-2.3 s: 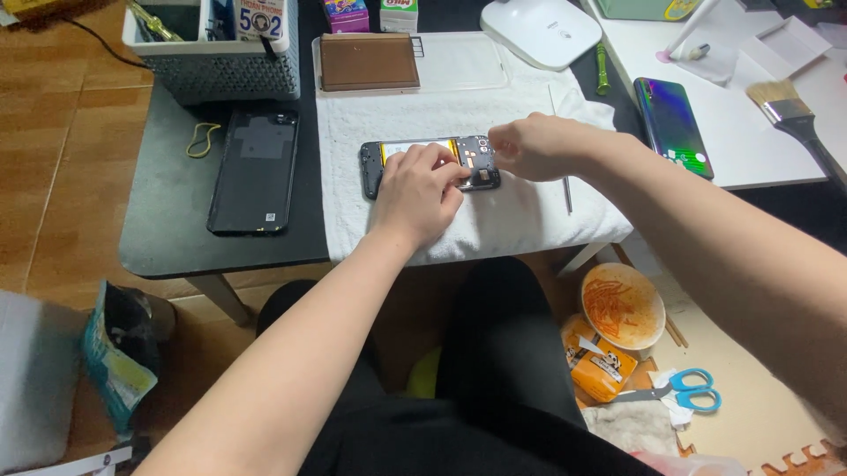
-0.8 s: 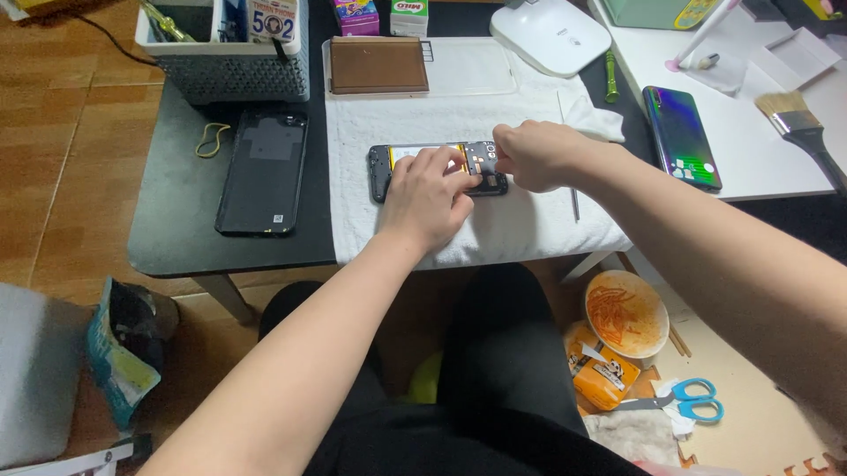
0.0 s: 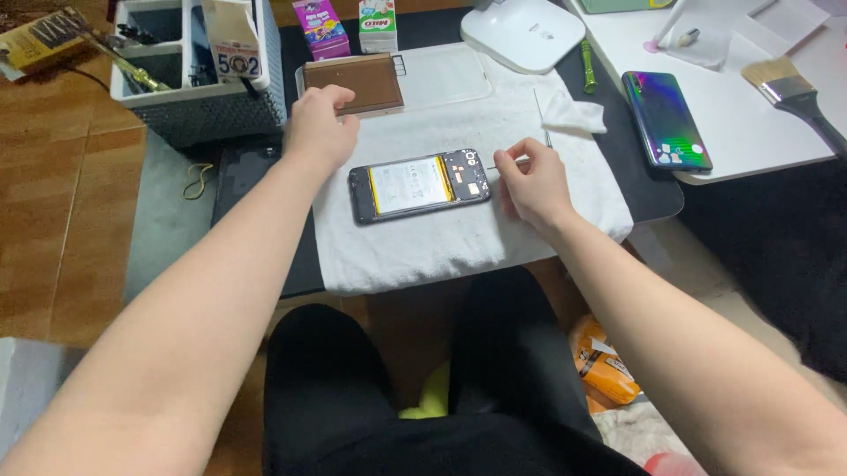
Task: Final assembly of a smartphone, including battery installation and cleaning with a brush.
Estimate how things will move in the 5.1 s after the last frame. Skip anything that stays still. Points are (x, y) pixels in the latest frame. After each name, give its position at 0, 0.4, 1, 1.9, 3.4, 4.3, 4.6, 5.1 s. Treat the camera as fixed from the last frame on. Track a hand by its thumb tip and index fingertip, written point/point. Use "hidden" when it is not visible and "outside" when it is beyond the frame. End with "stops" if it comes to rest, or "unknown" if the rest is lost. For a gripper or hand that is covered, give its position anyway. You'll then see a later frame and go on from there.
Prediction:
small silver screwdriver: (510, 164) (509, 163) (511, 162) (511, 161) (509, 159) (433, 190) (414, 196) (415, 200)
left hand: (348, 119)/(353, 100) (391, 96)/(398, 92) (393, 99)/(400, 102) (392, 99)/(400, 102) (378, 79)/(381, 76) (415, 186)/(414, 162) (401, 201)/(399, 179) (397, 200)/(394, 182)
right hand: (497, 156)/(497, 166) (491, 154)/(498, 172) (492, 151)/(499, 170) (493, 151)/(502, 166) (489, 154)/(499, 157) (449, 156)/(431, 177) (424, 170)/(411, 187) (418, 179)/(408, 195)

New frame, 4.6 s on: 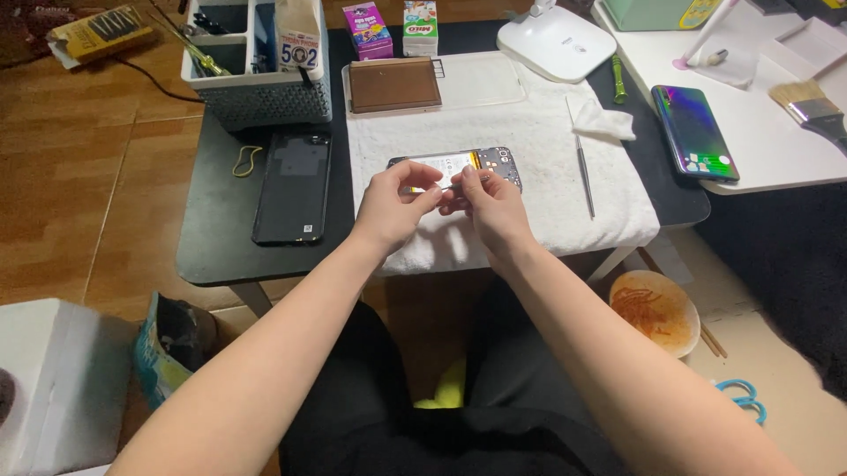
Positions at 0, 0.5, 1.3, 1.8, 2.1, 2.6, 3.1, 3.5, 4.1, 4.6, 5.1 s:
small silver screwdriver: (451, 189) (452, 192) (429, 170) (421, 152) (400, 154) hidden hidden hidden hidden hidden hidden
left hand: (439, 193)/(439, 173) (435, 191)/(433, 176) (405, 192)/(394, 178) (382, 172)/(382, 157) (376, 192)/(372, 157) (386, 190)/(376, 161) (387, 192)/(379, 164) (388, 192)/(377, 163) (386, 192)/(384, 172) (387, 191)/(379, 166) (393, 170)/(371, 132)
right hand: (464, 165)/(449, 181) (458, 172)/(446, 189) (420, 161)/(414, 175) (411, 143)/(411, 160) (388, 148)/(394, 159) (386, 148)/(391, 158) (384, 156)/(387, 163) (373, 140)/(414, 176) (363, 145)/(407, 169) (378, 163)/(400, 168) (370, 147)/(399, 155)

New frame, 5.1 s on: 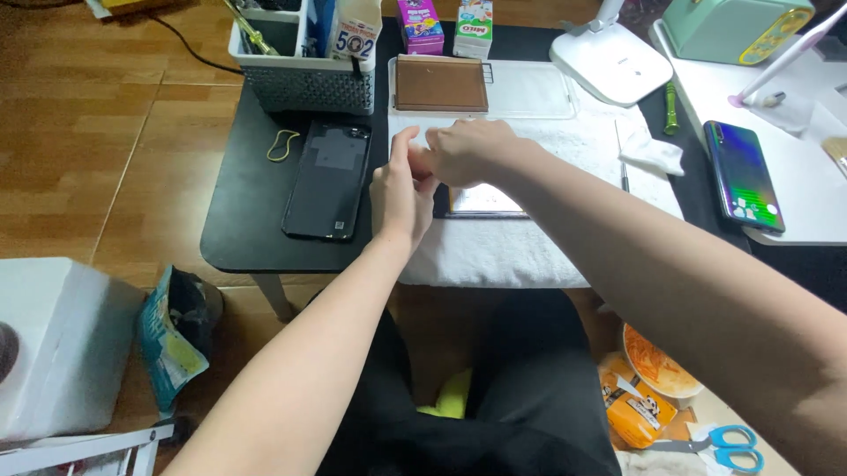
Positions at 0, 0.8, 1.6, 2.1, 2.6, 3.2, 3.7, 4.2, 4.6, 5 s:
small silver screwdriver: hidden hidden (500, 168) (584, 200) (595, 200) (570, 195) (564, 189) (543, 205) (537, 208) (534, 206)
left hand: (435, 175)/(418, 133) (438, 178)/(416, 137) (456, 110)/(467, 99) (474, 113)/(480, 109) (474, 104)/(474, 98) (514, 186)/(515, 179) (532, 205)/(534, 198) (521, 223)/(523, 218) (510, 221)/(514, 219) (507, 220)/(510, 220)
right hand: (416, 148)/(442, 160) (423, 175)/(431, 172) (492, 150)/(500, 173) (585, 181)/(580, 212) (584, 188)/(580, 200) (572, 169)/(565, 187) (561, 165)/(551, 183) (531, 194)/(531, 204) (527, 202)/(530, 214) (522, 195)/(520, 218)

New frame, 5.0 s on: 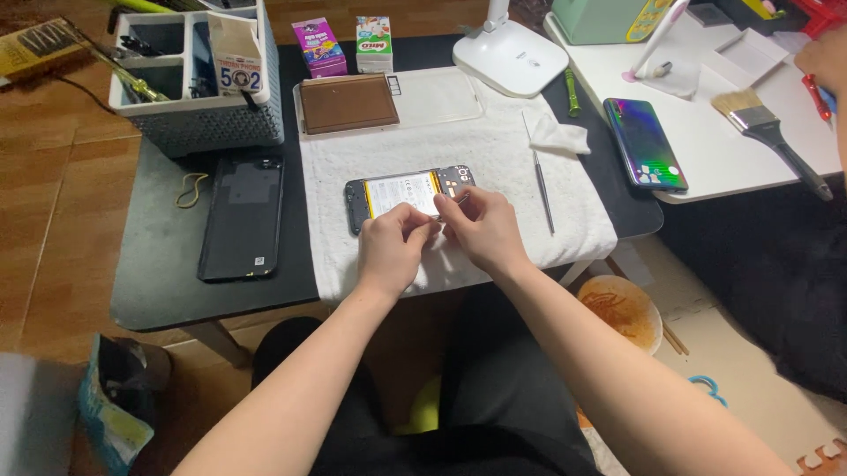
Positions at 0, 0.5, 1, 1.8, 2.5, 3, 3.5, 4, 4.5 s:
small silver screwdriver: (450, 205) (448, 208) (452, 206) (451, 208) (453, 210) (458, 211) (459, 210) (484, 187) (493, 168)
right hand: (435, 197)/(441, 220) (434, 202)/(439, 219) (435, 201)/(436, 220) (434, 203)/(438, 220) (433, 208)/(435, 225) (430, 209)/(438, 226) (436, 209)/(442, 220) (464, 183)/(469, 194) (478, 163)/(482, 169)

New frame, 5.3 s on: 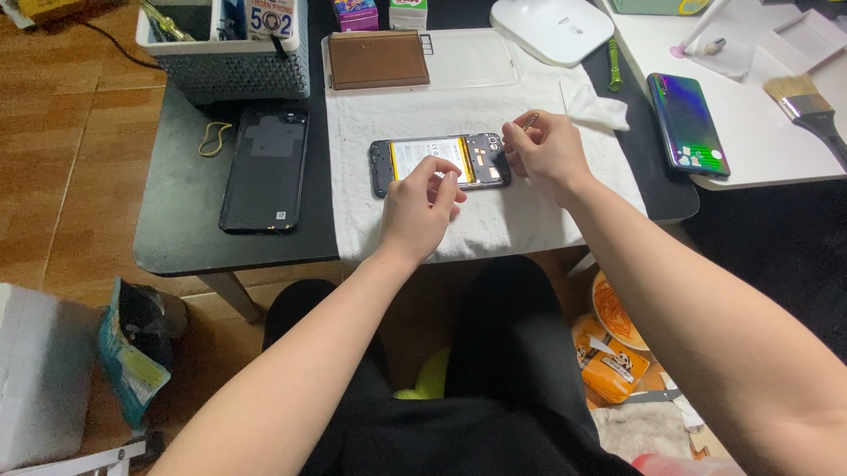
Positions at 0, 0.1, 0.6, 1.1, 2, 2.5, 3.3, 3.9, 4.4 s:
small silver screwdriver: (519, 134) (518, 134) (518, 132) (512, 135) (507, 141) (506, 141) (507, 144) (506, 148) hidden
left hand: (452, 176)/(458, 178) (453, 173)/(459, 175) (432, 156)/(436, 146) (433, 167)/(428, 145) (445, 177)/(427, 146) stops
right hand: (504, 127)/(503, 136) (502, 127)/(503, 136) (501, 127)/(502, 134) (496, 134)/(497, 139) (500, 112)/(523, 134) (486, 111)/(518, 150) (498, 131)/(530, 160) (513, 142)/(519, 134) (499, 140)/(514, 139)

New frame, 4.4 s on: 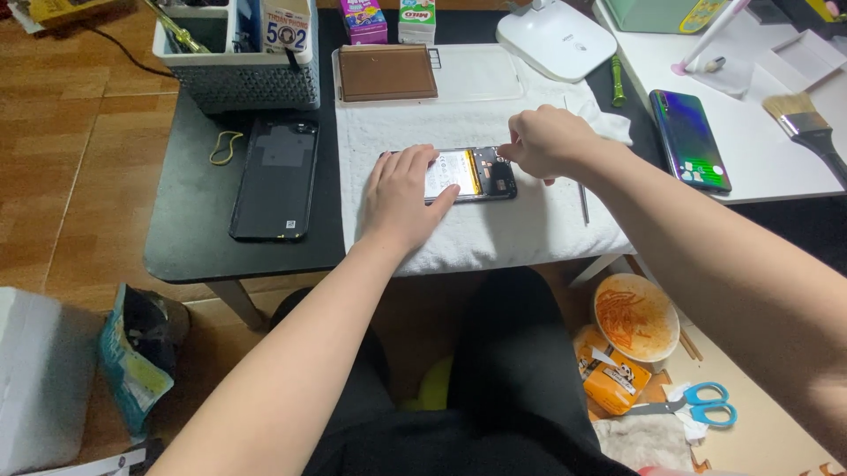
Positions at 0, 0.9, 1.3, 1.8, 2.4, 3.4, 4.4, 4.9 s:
right hand: (507, 152)/(521, 151) (506, 155)/(520, 153) (504, 154)/(516, 154) (505, 153)/(521, 155) (506, 150)/(523, 153) (591, 171)/(606, 143) (585, 159)/(597, 168) (646, 133)/(645, 131)

